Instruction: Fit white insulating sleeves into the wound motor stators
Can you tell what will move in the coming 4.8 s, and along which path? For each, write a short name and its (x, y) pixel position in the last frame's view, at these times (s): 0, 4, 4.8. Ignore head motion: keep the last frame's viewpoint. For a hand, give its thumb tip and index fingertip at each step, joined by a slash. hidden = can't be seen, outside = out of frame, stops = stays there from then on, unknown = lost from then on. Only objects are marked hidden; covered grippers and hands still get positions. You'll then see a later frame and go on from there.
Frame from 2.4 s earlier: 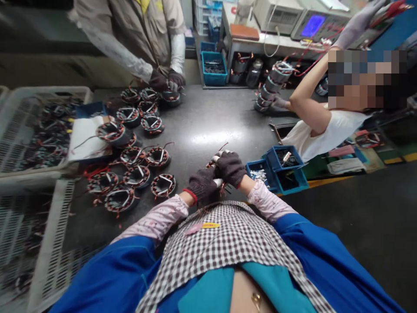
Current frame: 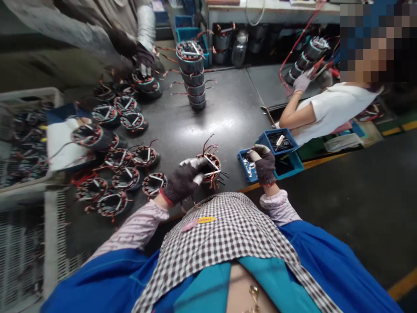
wound motor stator with lead wires: (209, 168) (167, 168) (167, 168)
left hand: (205, 173)/(207, 161) (201, 180)/(204, 173) (202, 170)/(205, 167)
right hand: (246, 154)/(247, 150) (209, 162)/(207, 162) (203, 173)/(199, 167)

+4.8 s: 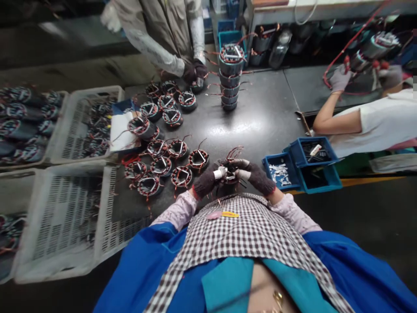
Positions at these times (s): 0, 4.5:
wound motor stator with lead wires: (229, 174) (201, 172)
left hand: (232, 167)/(233, 164) (240, 177)/(241, 177)
right hand: (231, 170)/(227, 164) (244, 161)/(243, 160)

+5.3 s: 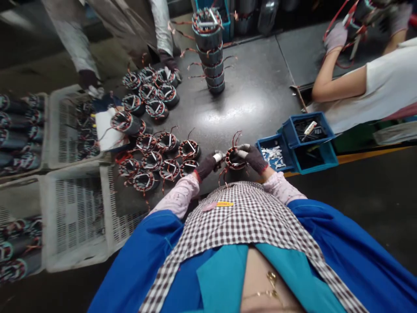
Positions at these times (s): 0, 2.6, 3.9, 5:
wound motor stator with lead wires: (235, 160) (206, 139) stops
right hand: (235, 153)/(236, 152) (240, 157)/(241, 154) (235, 155)/(227, 155) (238, 156)/(239, 154)

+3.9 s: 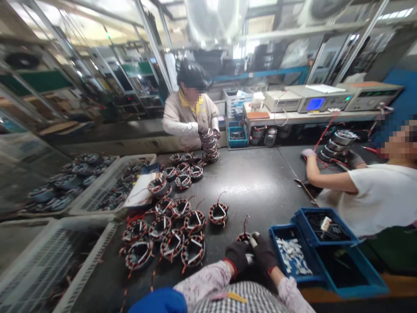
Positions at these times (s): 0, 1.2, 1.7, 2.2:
left hand: (253, 261)/(255, 249) (248, 244)/(250, 241) (254, 261)/(252, 249) (256, 261)/(255, 245)
right hand: (248, 238)/(239, 236) (252, 240)/(253, 238) (297, 249)/(296, 244) (269, 252)/(269, 253)

